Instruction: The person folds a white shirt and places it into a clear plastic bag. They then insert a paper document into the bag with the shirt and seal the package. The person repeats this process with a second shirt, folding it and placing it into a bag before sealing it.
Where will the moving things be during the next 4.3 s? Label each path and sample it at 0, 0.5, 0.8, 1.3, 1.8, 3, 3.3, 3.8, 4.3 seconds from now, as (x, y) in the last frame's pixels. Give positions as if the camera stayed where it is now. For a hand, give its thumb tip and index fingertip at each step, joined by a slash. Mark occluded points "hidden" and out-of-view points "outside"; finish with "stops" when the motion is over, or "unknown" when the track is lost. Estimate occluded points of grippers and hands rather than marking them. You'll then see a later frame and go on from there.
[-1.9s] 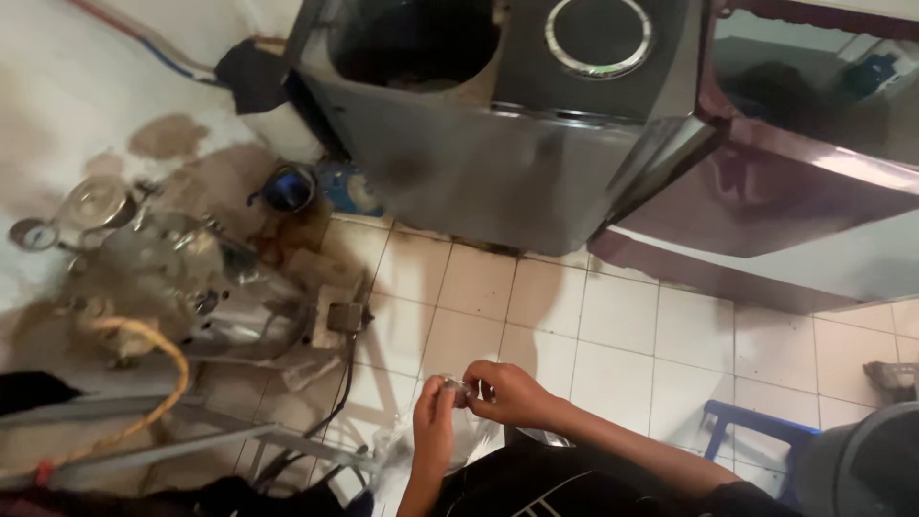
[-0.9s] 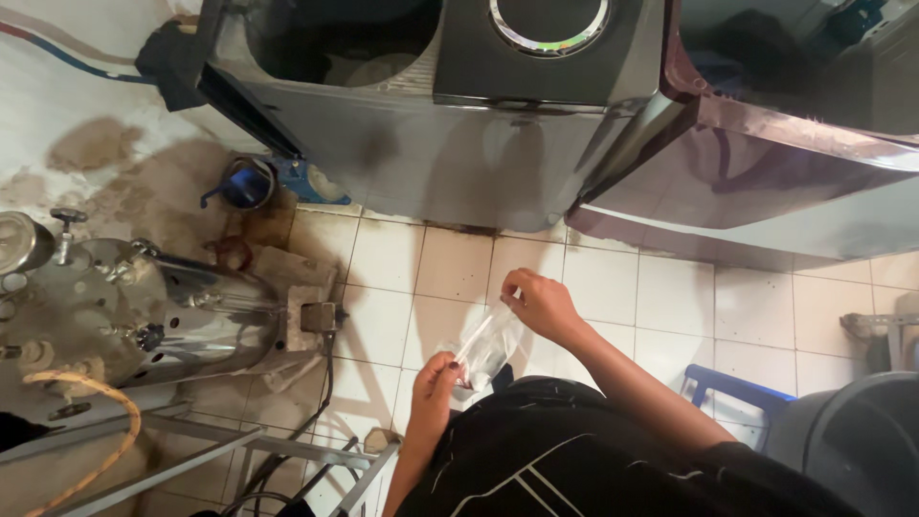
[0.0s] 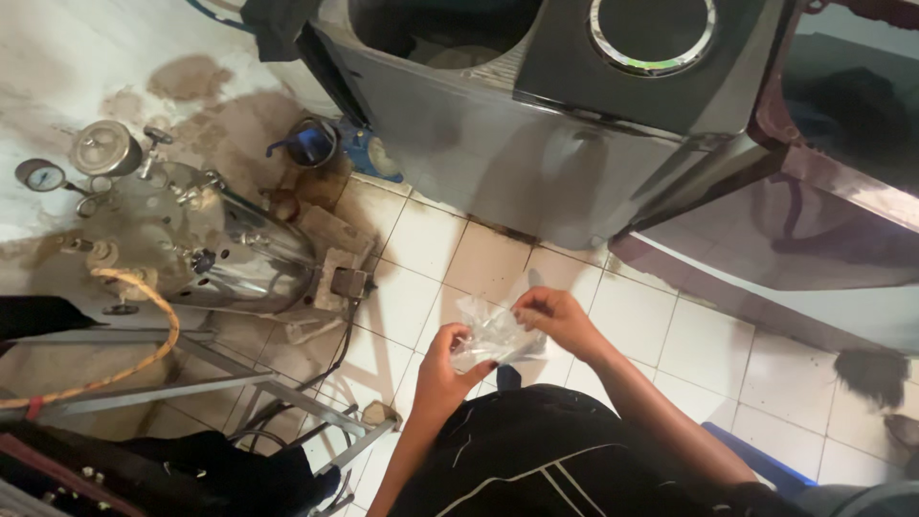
clear plastic bag: (492, 332) (492, 331) (486, 338) (488, 325) (480, 352) (363, 454) (325, 516) outside outside
left hand: (494, 364)/(468, 334) (490, 347)/(474, 342) (444, 330)/(452, 341) (423, 337)/(432, 348) (408, 391)/(395, 400) outside outside outside outside
right hand: (520, 316)/(516, 314) (509, 314)/(508, 308) (525, 311)/(525, 306) (558, 277)/(557, 276) (545, 285)/(543, 288) (452, 383)/(435, 376) (383, 391)/(374, 401) (309, 483)/(306, 480) outside

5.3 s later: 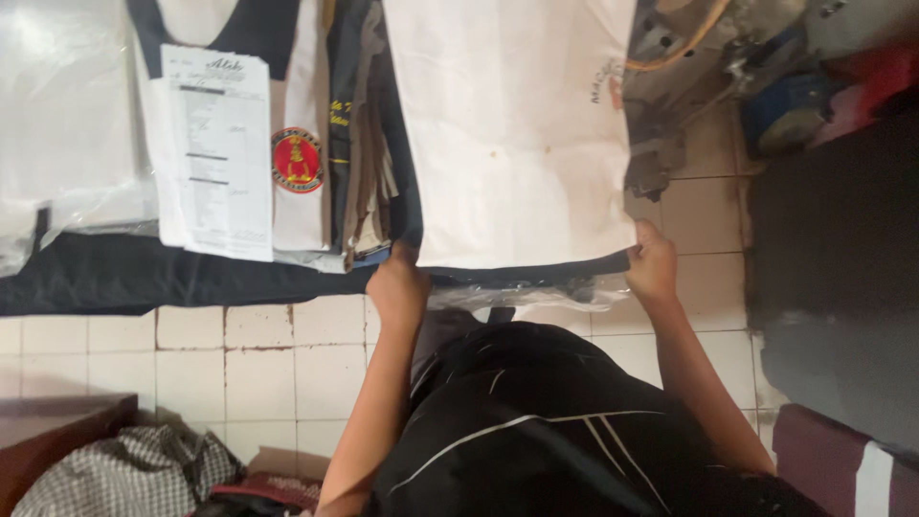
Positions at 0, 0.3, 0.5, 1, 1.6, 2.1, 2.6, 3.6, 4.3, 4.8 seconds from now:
clear plastic bag: (528, 296) (529, 289) (539, 285) (541, 281) (543, 278) (538, 283) (543, 287) (541, 274) (535, 237) (551, 248)
left hand: (412, 268)/(407, 254) (413, 234)/(411, 225) (421, 211)/(422, 200) (436, 201)/(427, 190) (425, 270)/(409, 249) (412, 256)/(413, 247) (450, 270)/(442, 251) (455, 256)/(462, 234) (452, 204)/(464, 207) (457, 249)/(458, 251)
right hand: (631, 245)/(631, 234) (617, 205)/(622, 184) (612, 169)/(617, 150) (658, 190)/(658, 176) (655, 211)/(653, 205) (678, 226)/(669, 214) (642, 262)/(650, 239) (618, 270)/(635, 253) (600, 178)/(603, 175) (647, 214)/(648, 204)

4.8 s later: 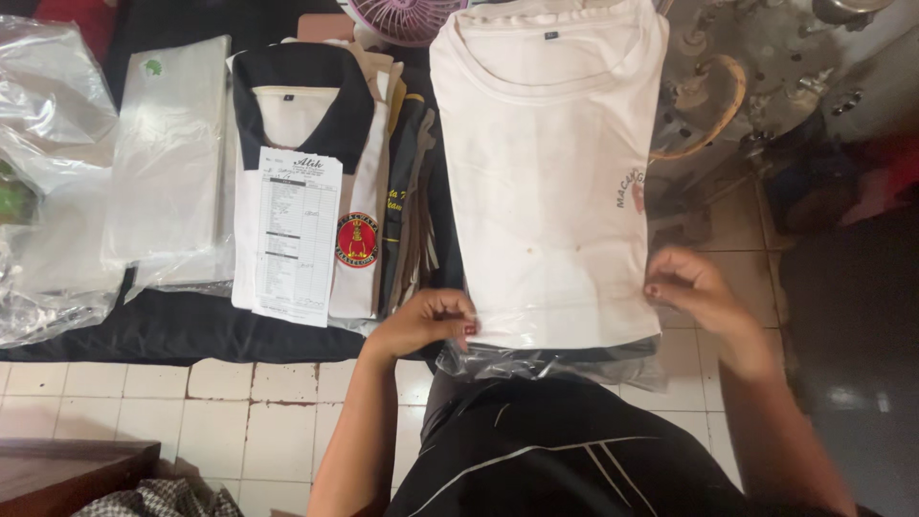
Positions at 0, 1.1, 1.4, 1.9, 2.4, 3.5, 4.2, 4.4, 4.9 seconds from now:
clear plastic bag: (560, 327) (537, 326) (521, 323) (525, 335) (563, 315) (573, 297) (603, 272) (604, 274) (576, 299)
left hand: (472, 329)/(473, 331) (464, 302)/(465, 282) (459, 301)/(462, 286) (444, 269)/(454, 257) (470, 247)/(464, 233) (484, 215)/(481, 212) (495, 200)/(489, 198) (486, 211)/(480, 203) (441, 329)/(430, 308)
right hand: (650, 294)/(650, 284) (646, 291)/(645, 278) (644, 279)/(642, 273) (627, 253)/(627, 248) (653, 239)/(656, 224) (668, 207)/(670, 204) (691, 181)/(685, 176) (684, 199)/(690, 187) (602, 366)/(600, 347)

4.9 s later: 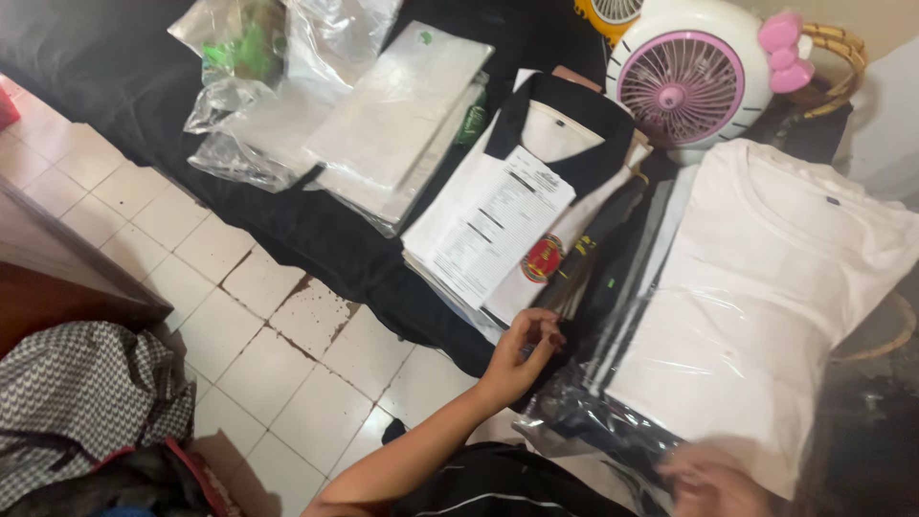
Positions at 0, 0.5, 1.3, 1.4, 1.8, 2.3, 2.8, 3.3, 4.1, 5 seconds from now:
stack of folded clothes topped by black-collared polo shirt: (528, 213) (528, 213) (518, 198) (520, 205) (515, 210) (510, 193) (471, 182) (471, 184) (479, 161) (479, 161)
left hand: (551, 341)/(553, 318) (368, 315)/(365, 299) (413, 214)/(416, 202) (429, 204)/(432, 204) (456, 174)/(450, 177) (473, 174)/(455, 170) (422, 164)/(422, 159) (410, 171)/(410, 165) (489, 381)/(510, 361) (600, 401)/(601, 353)
right hand: (684, 452)/(693, 434) (529, 311)/(570, 288) (571, 283)/(598, 279) (571, 278)/(597, 276) (577, 283)/(596, 275) (548, 249)/(569, 245) (520, 240)/(564, 239) (520, 243)/(552, 235) (475, 404)/(508, 383) outside

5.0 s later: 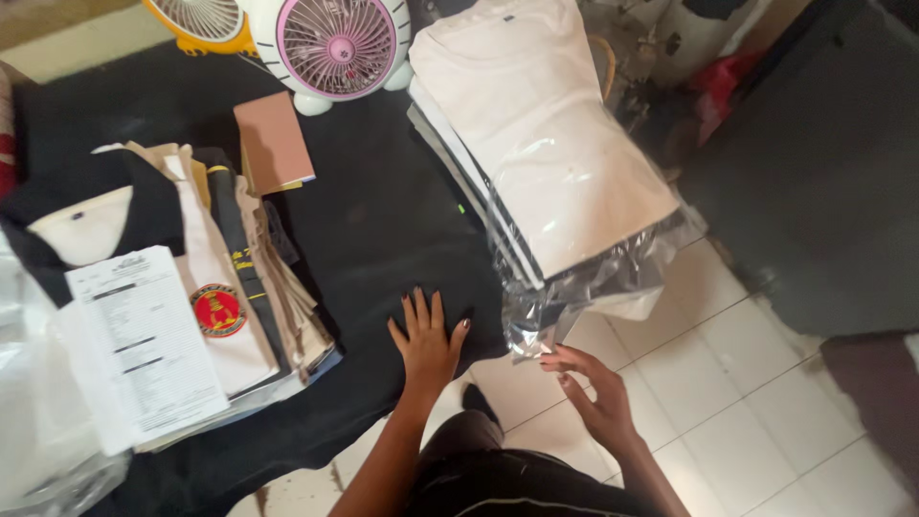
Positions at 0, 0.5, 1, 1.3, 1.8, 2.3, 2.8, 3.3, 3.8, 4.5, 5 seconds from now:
clear plastic bag: (592, 237) (581, 236) (561, 236) (548, 236) (545, 239) (561, 269) (561, 269) (561, 269) (561, 269) (520, 288) (531, 297)
paper receipt: (146, 345) (146, 345) (146, 345) (146, 345) (146, 345) (146, 345) (157, 312) (219, 164) (490, 87) (488, 85) (513, 104)
left hand: (466, 325)/(434, 295) (477, 245)/(471, 230) (478, 250)/(473, 245) (459, 242)/(457, 241) (487, 208)/(475, 196) (395, 243)/(381, 233) (207, 333)/(130, 334) (308, 298)/(250, 268) (467, 246)/(465, 215) (509, 210)/(501, 207) (529, 208)/(521, 207)
right hand: (562, 379)/(558, 349) (642, 225)/(637, 211) (573, 132)/(566, 110) (567, 126)/(562, 113) (576, 122)/(571, 108) (534, 196)/(508, 185) (231, 305)/(195, 279) (288, 158)/(261, 133) (531, 85)/(527, 54) (499, 74)/(492, 46) (529, 115)/(525, 59)

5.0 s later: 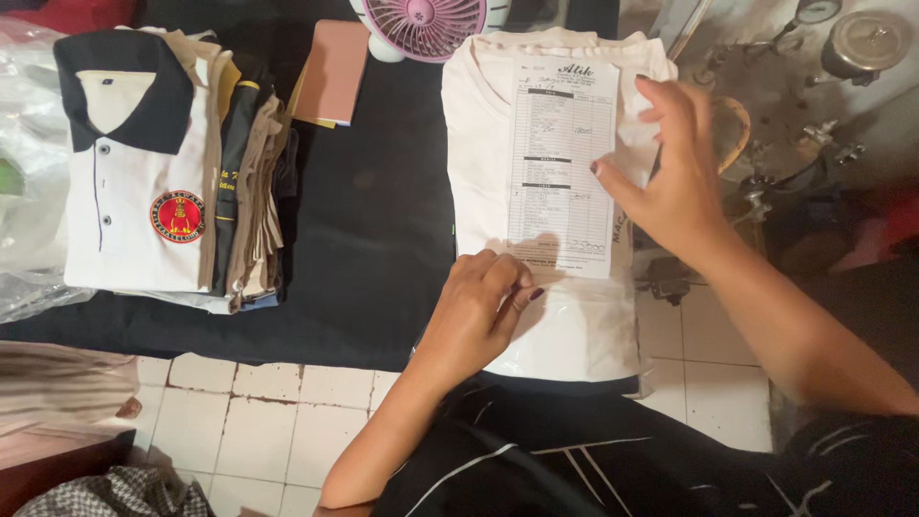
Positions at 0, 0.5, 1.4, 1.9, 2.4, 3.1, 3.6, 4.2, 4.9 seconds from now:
clear plastic bag: (557, 337) (554, 326) (547, 335) (552, 347) (548, 337) (547, 326) (545, 343) (549, 317) (557, 274)
paper receipt: (561, 167) (539, 147) (542, 229) (548, 277) (542, 272) (533, 304) (538, 330) (557, 314) (557, 314)
left hand: (532, 291)/(521, 287) (538, 285)/(529, 283) (526, 265)/(515, 262) (526, 267)/(519, 262) (527, 271)/(518, 266) (521, 260)/(512, 254) (526, 284)/(519, 279) (513, 244)/(499, 245) (545, 174)/(508, 179)
right hand: (603, 171)/(625, 101) (523, 228)/(497, 179) (575, 246)/(553, 230) (579, 297)/(557, 263) (549, 256)/(533, 238) (547, 261)/(529, 233) (562, 339)/(537, 278) (583, 261)/(581, 239) (637, 170)/(637, 167)

